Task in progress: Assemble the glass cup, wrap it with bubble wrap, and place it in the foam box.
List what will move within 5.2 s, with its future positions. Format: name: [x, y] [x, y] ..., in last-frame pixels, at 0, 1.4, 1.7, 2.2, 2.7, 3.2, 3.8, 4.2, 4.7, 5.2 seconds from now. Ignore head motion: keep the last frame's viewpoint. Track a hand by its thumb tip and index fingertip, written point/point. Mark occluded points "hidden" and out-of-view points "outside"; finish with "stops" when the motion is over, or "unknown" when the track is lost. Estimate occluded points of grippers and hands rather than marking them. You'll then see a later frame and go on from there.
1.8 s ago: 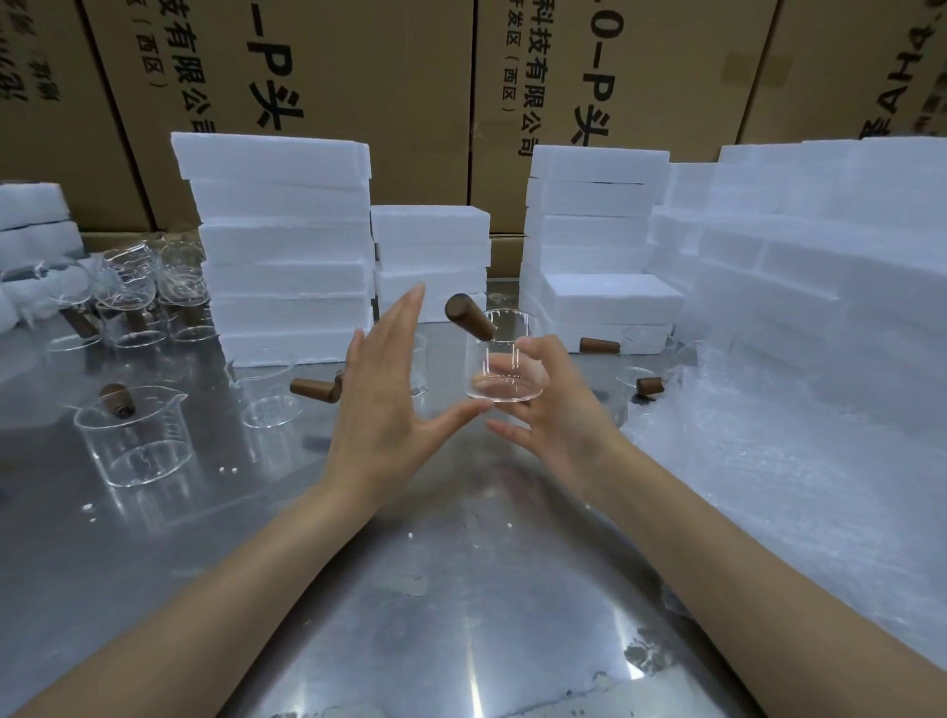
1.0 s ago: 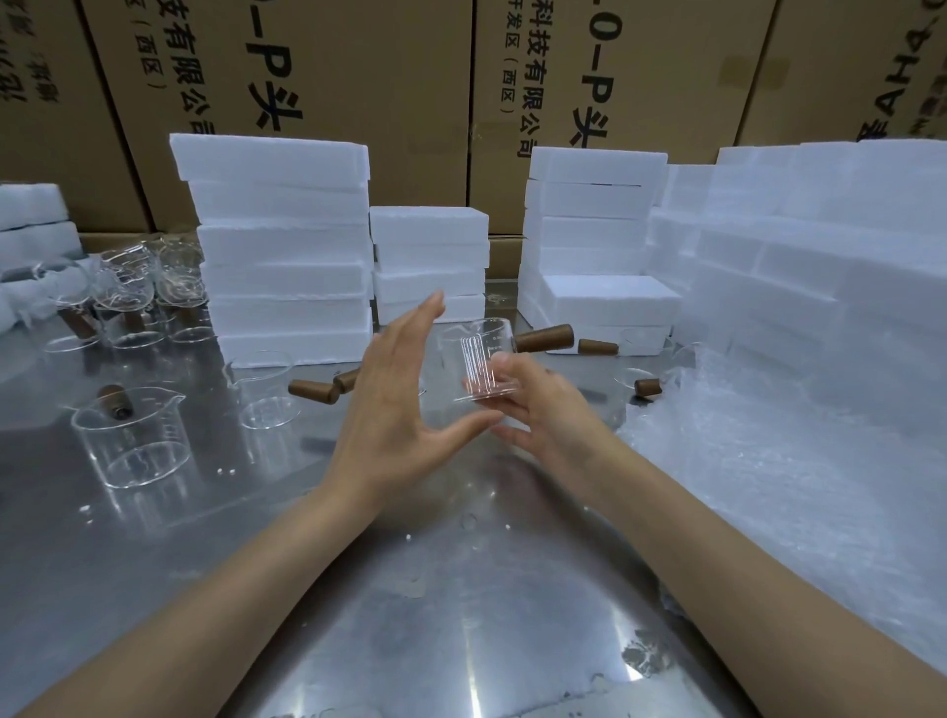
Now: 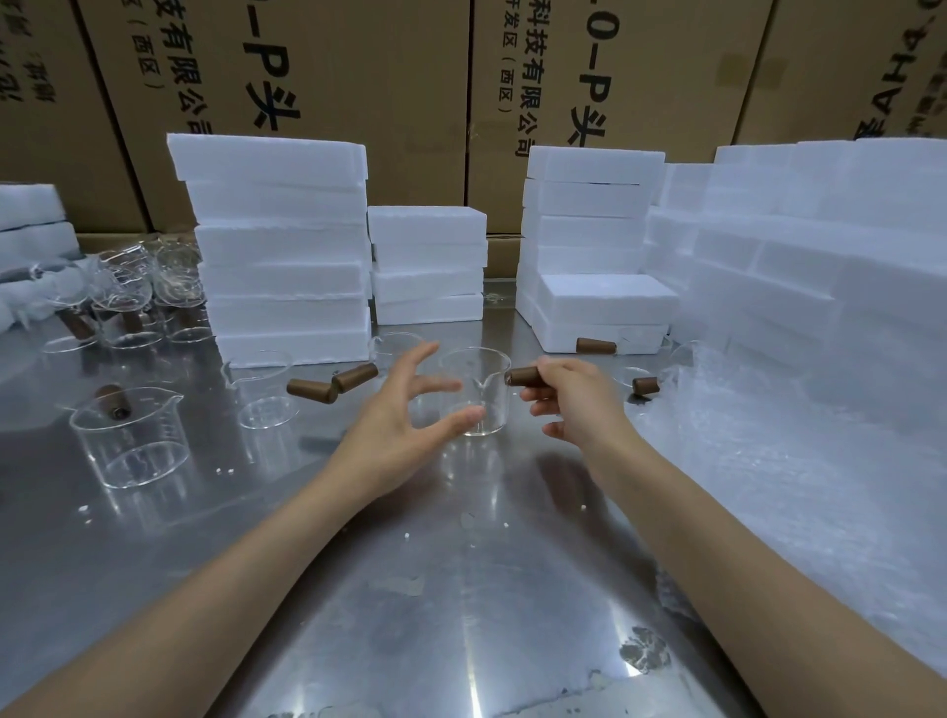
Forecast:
glass cup with wooden handle: [476, 391] [472, 415] [472, 415] [472, 415] [472, 415] [472, 415] [472, 415] [470, 421] [555, 332] [489, 375]
bubble wrap sheet: hidden [727, 483] [728, 468] [729, 400] [510, 273] [444, 341] [417, 321] [448, 370] [440, 360] [454, 399]
left hand: [485, 417]/[442, 337] [433, 363]/[436, 339] [433, 361]/[436, 337] [422, 350]/[429, 331] [363, 318]/[358, 294] [502, 413]/[451, 313] [390, 367]/[373, 320] [403, 352]/[405, 347] [407, 416]/[418, 389] [436, 391]/[430, 360]
right hand: [542, 358]/[521, 367] [714, 432]/[735, 424] [751, 384]/[748, 392] [755, 191]/[772, 224] [612, 273]/[584, 265] [510, 315]/[471, 303] [569, 280]/[510, 327] [513, 384]/[525, 413] [610, 317]/[608, 341] [529, 303]/[541, 344]

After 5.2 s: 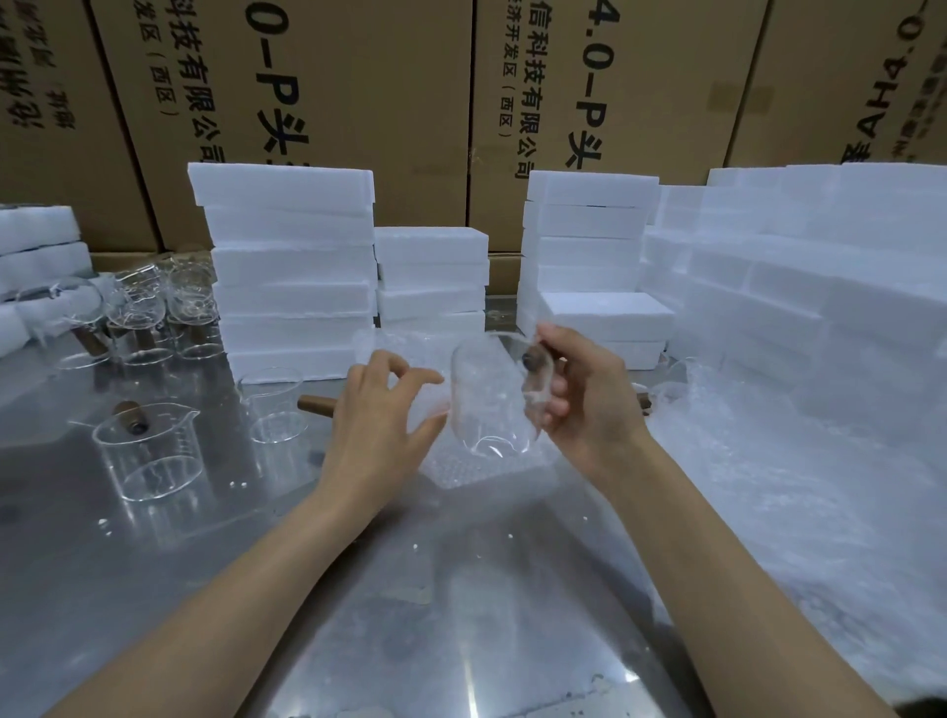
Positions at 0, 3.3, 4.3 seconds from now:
glass cup with wooden handle: [496, 392] [480, 396] [488, 427]
bubble wrap sheet: [459, 415] [513, 389] [519, 367]
left hand: [441, 407]/[436, 377] [495, 427]/[456, 357] [506, 461]/[503, 401]
right hand: [531, 324]/[543, 363] [512, 376]/[504, 365] [560, 385]/[568, 386]

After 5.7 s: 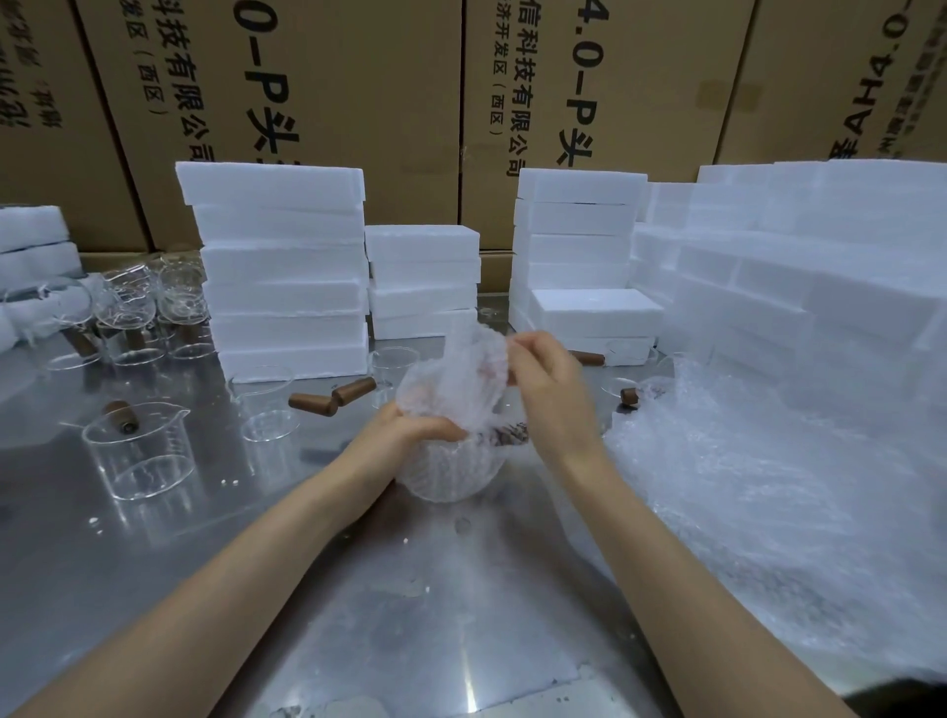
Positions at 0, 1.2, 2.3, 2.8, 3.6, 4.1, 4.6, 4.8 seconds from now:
glass cup with wooden handle: [451, 447] [459, 451] [467, 455] [469, 469] stops
bubble wrap sheet: [456, 415] [461, 448] [468, 459] [473, 473] stops
white foam box lid: [423, 243] [423, 243] [423, 243] [423, 243] [422, 240] [432, 234] [490, 219] [514, 249]
white foam box base: [425, 272] [425, 272] [425, 272] [425, 272] [426, 270] [435, 263] [488, 256] [513, 295]
left hand: [465, 438]/[477, 389] [472, 447]/[438, 463] [482, 442]/[485, 457] [422, 304]/[422, 286] [419, 280]/[377, 271] [428, 279]/[390, 269] [462, 266]/[436, 240] [469, 302]/[447, 273]
right hand: [496, 338]/[485, 355] [459, 389]/[434, 404] [485, 390]/[490, 432] [514, 308]/[492, 325] [480, 268]/[491, 258] [487, 266]/[483, 258] [551, 271]/[544, 259] [584, 304]/[579, 289]

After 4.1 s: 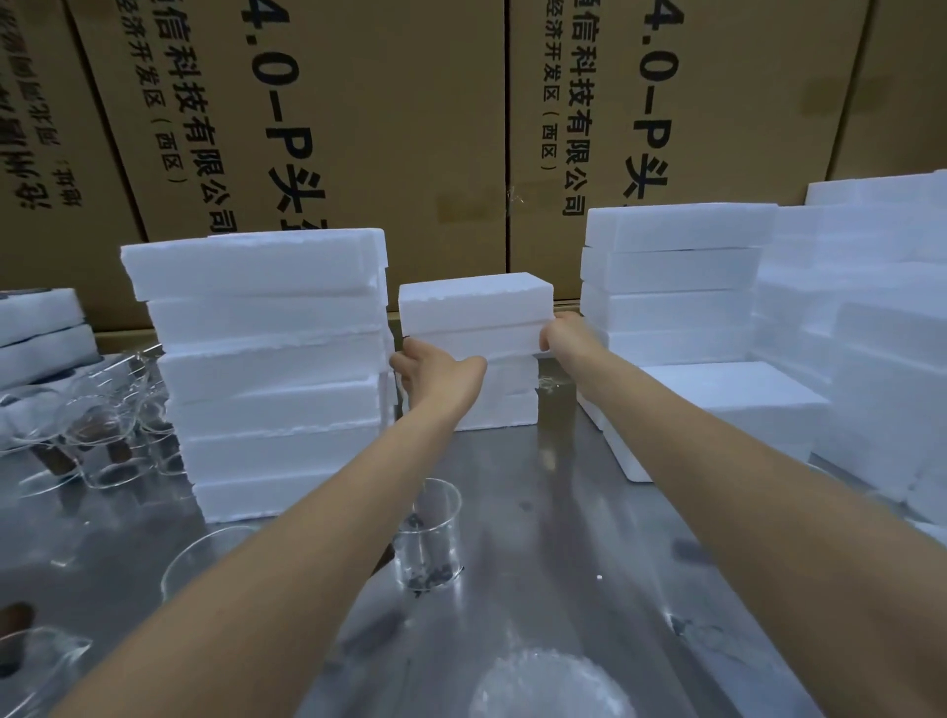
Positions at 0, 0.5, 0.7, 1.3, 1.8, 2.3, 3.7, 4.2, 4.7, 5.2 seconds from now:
glass cup with wooden handle: [550, 693] [550, 693] [550, 693] [550, 693] [550, 693] [550, 693] [540, 579] [539, 607] hidden hidden
bubble wrap sheet: [550, 690] [550, 690] [550, 690] [550, 690] [550, 690] [550, 690] [551, 570] [552, 604] hidden hidden
white foam box lid: [475, 302] [560, 292] [607, 348] [626, 533] [599, 599] [621, 505] [776, 401] [659, 486] [604, 574] [589, 591]
white foam box base: [479, 342] [563, 356] [619, 441] [635, 683] outside outside outside outside outside outside
left hand: [471, 363]/[422, 350] [521, 370]/[480, 327] [537, 447]/[498, 389] [470, 579]/[477, 605] [411, 568]/[418, 694] [467, 652]/[451, 687] [591, 596]/[568, 497] [474, 536]/[491, 486] [459, 547]/[464, 476] [448, 541]/[477, 538]
right hand: [550, 339]/[543, 328] [654, 360]/[641, 340] [723, 423]/[710, 394] [769, 613]/[742, 591] [774, 576]/[728, 601] [792, 484]/[744, 497] [843, 536]/[762, 512] [838, 484]/[815, 498] [771, 524]/[721, 534] [744, 543]/[714, 567]

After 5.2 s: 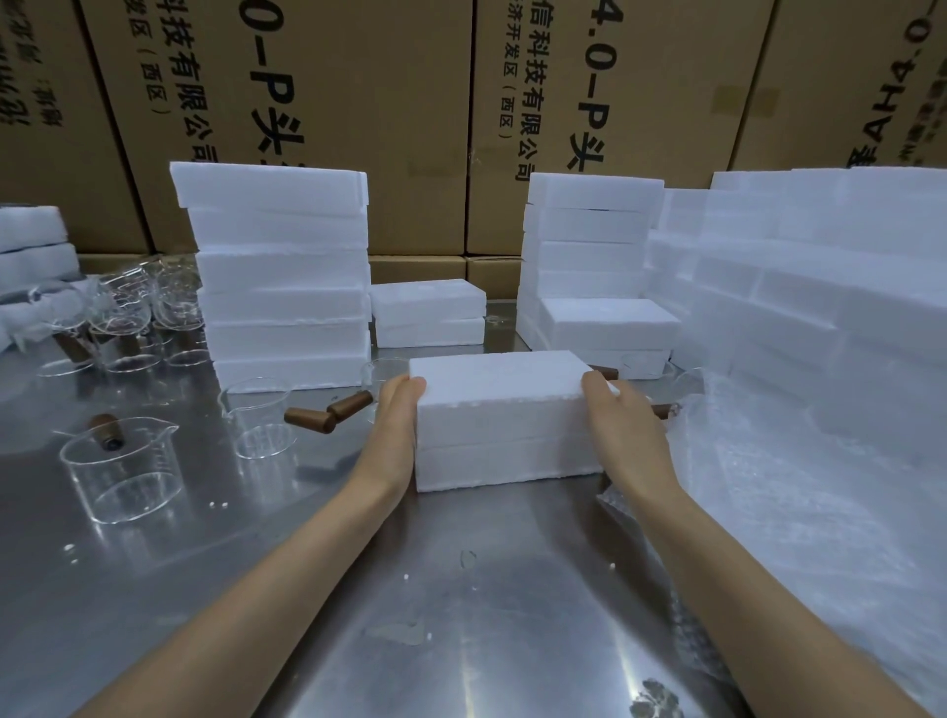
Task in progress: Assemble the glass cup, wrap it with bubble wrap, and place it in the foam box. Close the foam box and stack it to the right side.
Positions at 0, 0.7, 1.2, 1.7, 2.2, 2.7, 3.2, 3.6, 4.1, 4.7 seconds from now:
white foam box lid: [503, 394] [532, 356] [629, 244] [618, 259] [623, 261] stops
white foam box base: [507, 459] [539, 418] [624, 290] [616, 297] [618, 299] stops
glass cup with wooden handle: [649, 378] [649, 378] [649, 378] [649, 378] [649, 378] [649, 378] [640, 393] [543, 395] [461, 412] [493, 398]
left hand: [418, 377]/[436, 384] [442, 348]/[471, 360] [556, 234]/[555, 256] [560, 247]/[562, 274] [579, 236]/[565, 269] [557, 332]/[547, 337] [500, 432]/[508, 412] [476, 418]/[469, 390] [495, 432]/[442, 362] [544, 428]/[490, 347]
right hand: [594, 372]/[580, 395] [611, 350]/[598, 370] [694, 243]/[700, 258] [678, 242]/[687, 255] [691, 242]/[695, 260] [645, 241]/[639, 243] [605, 391]/[593, 370] [541, 405]/[530, 397] [512, 419]/[500, 404] [541, 365]/[555, 430]

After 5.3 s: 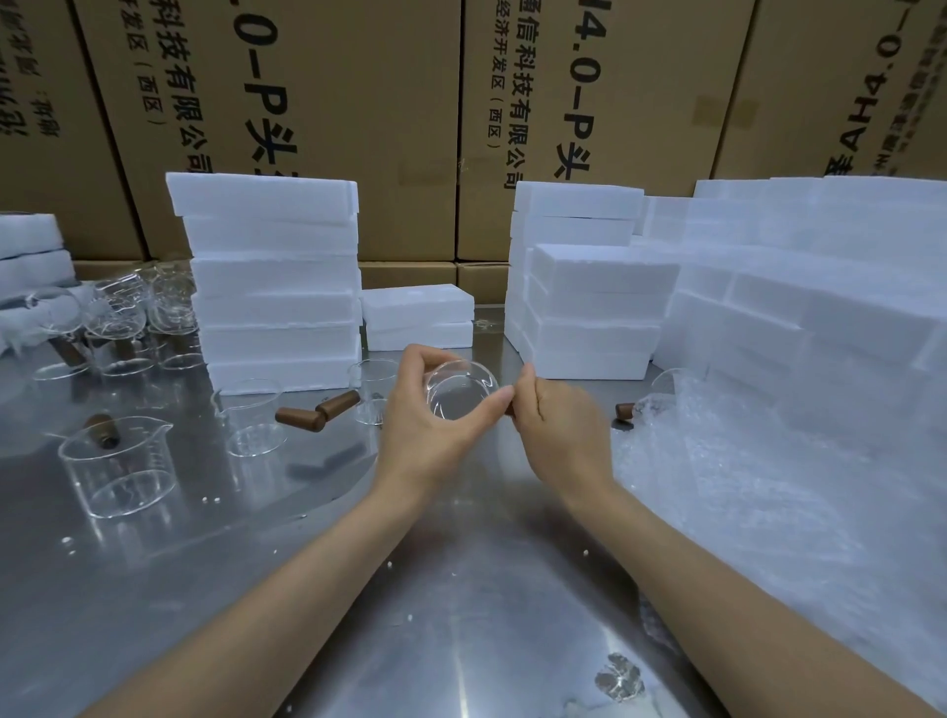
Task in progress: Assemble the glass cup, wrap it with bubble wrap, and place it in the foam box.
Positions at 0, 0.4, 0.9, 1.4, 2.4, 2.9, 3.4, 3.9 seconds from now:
glass cup with wooden handle: [462, 397] [462, 406] [485, 395] [482, 399] [458, 403] [472, 388] [465, 395] [489, 385]
left hand: [515, 394]/[461, 367] [448, 344]/[459, 367] [476, 386]/[491, 352] [513, 432]/[486, 367] [491, 384]/[484, 379] [521, 408]/[483, 339] [486, 353]/[476, 351] [476, 401]/[489, 347]
right hand: [523, 361]/[527, 428] [526, 360]/[528, 428] [551, 373]/[534, 433] [548, 369]/[540, 424] [507, 366]/[514, 433] [512, 408]/[519, 440] [515, 405]/[513, 432] [512, 424]/[530, 438]

